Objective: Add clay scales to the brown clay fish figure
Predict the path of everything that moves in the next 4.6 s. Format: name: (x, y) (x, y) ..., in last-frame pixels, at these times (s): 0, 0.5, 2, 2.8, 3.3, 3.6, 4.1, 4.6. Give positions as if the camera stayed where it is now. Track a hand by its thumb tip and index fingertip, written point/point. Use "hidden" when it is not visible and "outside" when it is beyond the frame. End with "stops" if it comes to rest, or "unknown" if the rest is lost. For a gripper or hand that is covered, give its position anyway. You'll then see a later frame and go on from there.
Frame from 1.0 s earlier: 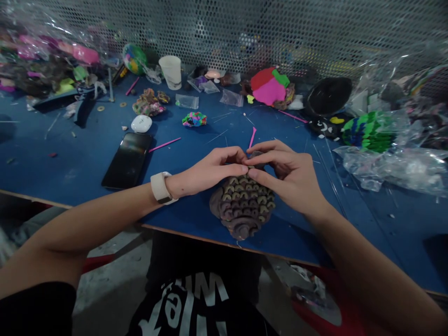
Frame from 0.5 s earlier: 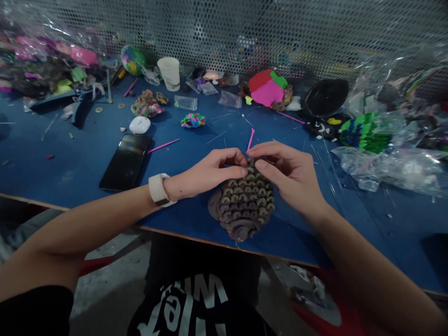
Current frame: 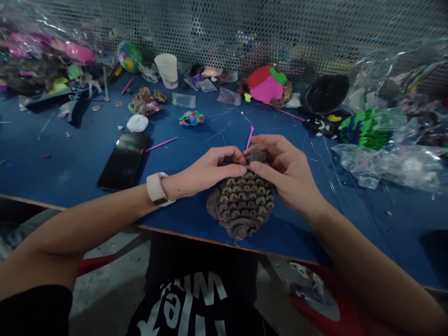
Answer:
brown clay fish figure: (242, 200) (240, 199) (254, 181) stops
small olive-brown clay lump: hidden hidden (208, 157) (230, 159) hidden hidden hidden (224, 144)
left hand: (252, 169)/(244, 171) (258, 162)/(239, 171) (215, 167)/(205, 163) (246, 168)/(246, 152) (251, 179)/(262, 161) (230, 153)/(237, 152) (223, 150)/(225, 150) (236, 152)/(236, 147)
right hand: (246, 164)/(248, 142) (246, 160)/(247, 146) (257, 211)/(245, 161) (251, 177)/(243, 165) (253, 179)/(250, 179) (297, 149)/(291, 152) (272, 148)/(266, 150) (243, 147)/(243, 151)

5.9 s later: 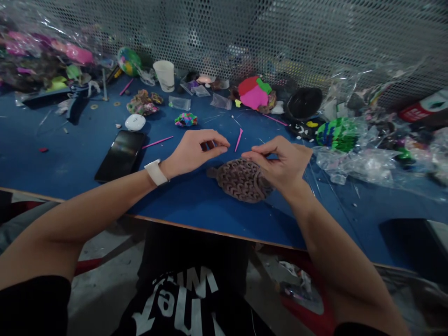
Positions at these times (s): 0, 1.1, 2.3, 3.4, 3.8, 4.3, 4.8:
small olive-brown clay lump: (212, 145) hidden (218, 140) (225, 145) (218, 145) hidden hidden
tiny olive-brown clay scale: hidden hidden (255, 135) (238, 144) hidden hidden hidden
left hand: (227, 148)/(228, 148) (200, 148)/(212, 150) (232, 146)/(228, 132) (232, 150)/(226, 132) (229, 147)/(228, 136) (208, 150)/(214, 152) (226, 153)/(231, 149)
right hand: (239, 150)/(247, 154) (242, 147)/(234, 150) (254, 139)/(249, 138) (239, 150)/(232, 145) (248, 143)/(243, 147) (241, 146)/(244, 149) (238, 149)/(234, 152)

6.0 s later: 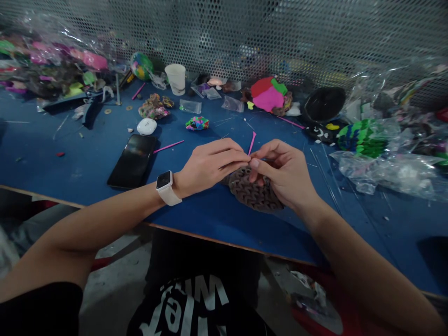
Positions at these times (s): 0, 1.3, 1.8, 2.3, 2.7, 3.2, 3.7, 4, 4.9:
right hand: (246, 163)/(258, 158) (260, 147)/(252, 150) (259, 147)/(255, 148) (253, 154)/(261, 146) (243, 163)/(252, 155) (243, 160)/(247, 161) (248, 159)/(248, 162) (247, 162)/(247, 167) (245, 160)/(249, 160)

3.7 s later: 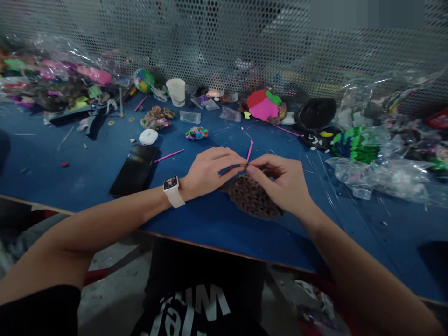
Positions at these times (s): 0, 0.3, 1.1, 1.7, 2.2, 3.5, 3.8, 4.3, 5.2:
tiny olive-brown clay scale: (246, 167) (245, 167) (249, 166) (247, 165) (246, 166) (245, 177) (247, 178) (246, 178) (252, 180)
left hand: (244, 168)/(246, 165) (244, 167)/(246, 164) (245, 170)/(250, 166) (245, 169)/(248, 165) (243, 167)/(246, 164) (246, 185)/(239, 179) (247, 185)/(239, 180) (246, 184)/(240, 181) (238, 182)/(249, 190)
right hand: (246, 167)/(246, 171) (245, 170)/(245, 175) (243, 169)/(247, 168) (245, 167)/(248, 165) (246, 166)/(249, 163) (254, 178)/(247, 180) (254, 178)/(249, 182) (255, 180)/(249, 184) (258, 178)/(252, 183)

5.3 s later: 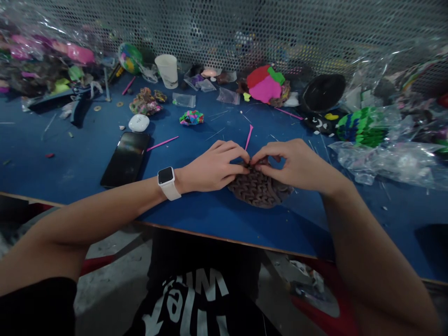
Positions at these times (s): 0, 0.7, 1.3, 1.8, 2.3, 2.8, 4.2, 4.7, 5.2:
left hand: (236, 170)/(246, 178) (236, 167)/(248, 173) (229, 155)/(237, 161) (212, 153)/(216, 151) (241, 156)/(244, 149) (247, 162)/(244, 155) (221, 152)/(226, 156) (244, 163)/(247, 161) (245, 166)/(245, 160)
right hand: (257, 165)/(249, 170) (257, 167)/(249, 171) (259, 165)/(249, 169) (254, 164)/(245, 168) (245, 158)/(241, 155) (244, 158)/(239, 160) (253, 148)/(240, 144) (233, 167)/(241, 141) (239, 165)/(247, 139)

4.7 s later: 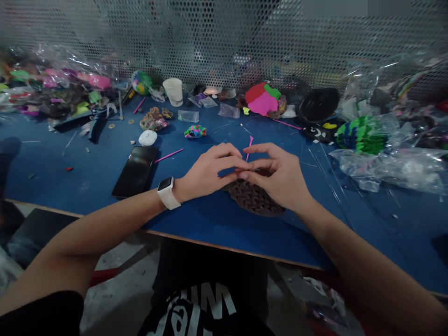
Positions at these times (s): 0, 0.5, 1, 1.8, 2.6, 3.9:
left hand: (245, 173)/(248, 171) (246, 175)/(246, 170) (244, 173)/(247, 167) (243, 167)/(244, 164) (238, 168)/(236, 170) (248, 170)/(243, 167)
right hand: (234, 176)/(241, 153) (240, 175)/(247, 150) (240, 174)/(248, 155) (238, 168)/(247, 160) (250, 172)/(268, 183) (245, 167)/(243, 169)

